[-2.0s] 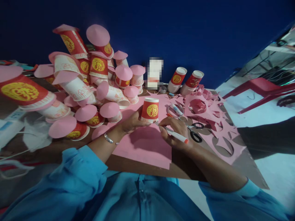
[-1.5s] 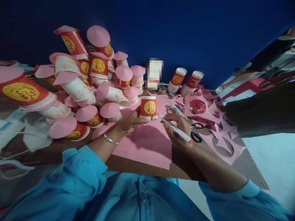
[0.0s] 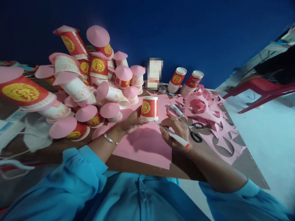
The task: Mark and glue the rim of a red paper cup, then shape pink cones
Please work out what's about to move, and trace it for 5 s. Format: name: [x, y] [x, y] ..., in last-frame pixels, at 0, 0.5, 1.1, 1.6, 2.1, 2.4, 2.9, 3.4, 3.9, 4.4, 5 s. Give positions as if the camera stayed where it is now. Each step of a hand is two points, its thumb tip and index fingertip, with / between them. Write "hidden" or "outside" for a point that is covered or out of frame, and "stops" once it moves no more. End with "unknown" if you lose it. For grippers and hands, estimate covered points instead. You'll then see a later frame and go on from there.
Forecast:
white marker with red end: [176, 137] [174, 135] [175, 135] [176, 136] [176, 134] [176, 134] [177, 134] [174, 129] [172, 133] [177, 135] [175, 135]
left hand: [151, 122]/[154, 106] [151, 123]/[155, 107] [152, 124]/[155, 106] [152, 123]/[155, 106] [151, 123]/[154, 106] [152, 123]/[155, 105] [151, 124]/[154, 106] [149, 118]/[155, 101] [150, 123]/[152, 112] [149, 120]/[154, 104] [149, 122]/[154, 106]
right hand: [160, 128]/[159, 128] [160, 127]/[158, 127] [160, 127]/[159, 129] [161, 127]/[160, 129] [161, 125]/[160, 127] [162, 124]/[161, 126] [162, 125]/[161, 129] [161, 124]/[162, 117] [159, 126]/[159, 121] [161, 128]/[160, 124] [159, 127]/[159, 127]

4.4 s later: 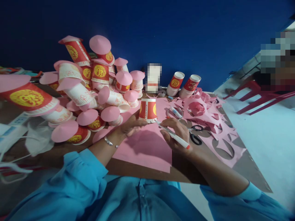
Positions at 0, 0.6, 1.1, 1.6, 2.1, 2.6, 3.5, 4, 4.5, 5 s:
white marker with red end: [176, 138] [174, 138] [175, 136] [176, 137] [175, 138] [175, 137] [175, 131] [174, 134] [176, 136] [176, 139]
right hand: [160, 131]/[159, 127] [159, 130]/[158, 129] [161, 127]/[160, 128] [161, 129]/[160, 131] [160, 130]/[159, 131] [160, 130]/[159, 131] [162, 126]/[162, 122] [160, 129]/[160, 124] [161, 130]/[162, 127] [160, 131]/[160, 132]

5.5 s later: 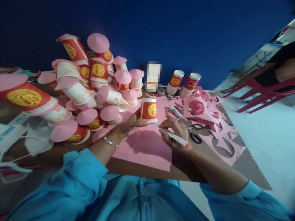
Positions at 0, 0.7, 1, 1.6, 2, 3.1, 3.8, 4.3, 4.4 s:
white marker with red end: [176, 138] [167, 122] [163, 120] [158, 119] [158, 119] [161, 122] [161, 123] [162, 126] [162, 126]
right hand: [159, 130]/[159, 130] [161, 121]/[157, 116] [161, 122]/[156, 120] [158, 122]/[155, 118] [157, 123]/[154, 118] [159, 120]/[154, 118] [160, 121]/[155, 121] [158, 123]/[158, 126] [158, 122]/[158, 126]

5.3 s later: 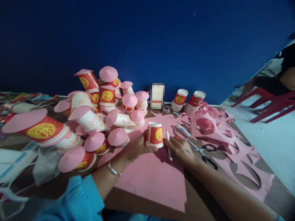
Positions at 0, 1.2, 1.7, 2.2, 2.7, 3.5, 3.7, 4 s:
white marker with red end: [169, 145] [171, 149] [171, 148] [182, 160] [183, 166] stops
left hand: [158, 149]/[158, 133] [160, 152]/[162, 135] [159, 148]/[158, 132] [159, 150]/[159, 134] [160, 151]/[161, 134] [160, 150]/[160, 136] [160, 149]/[160, 138] [162, 150]/[161, 140]
right hand: [169, 142]/[165, 144] [168, 145]/[165, 147] [167, 144]/[163, 141] [171, 155]/[168, 148] [169, 158]/[169, 155] stops

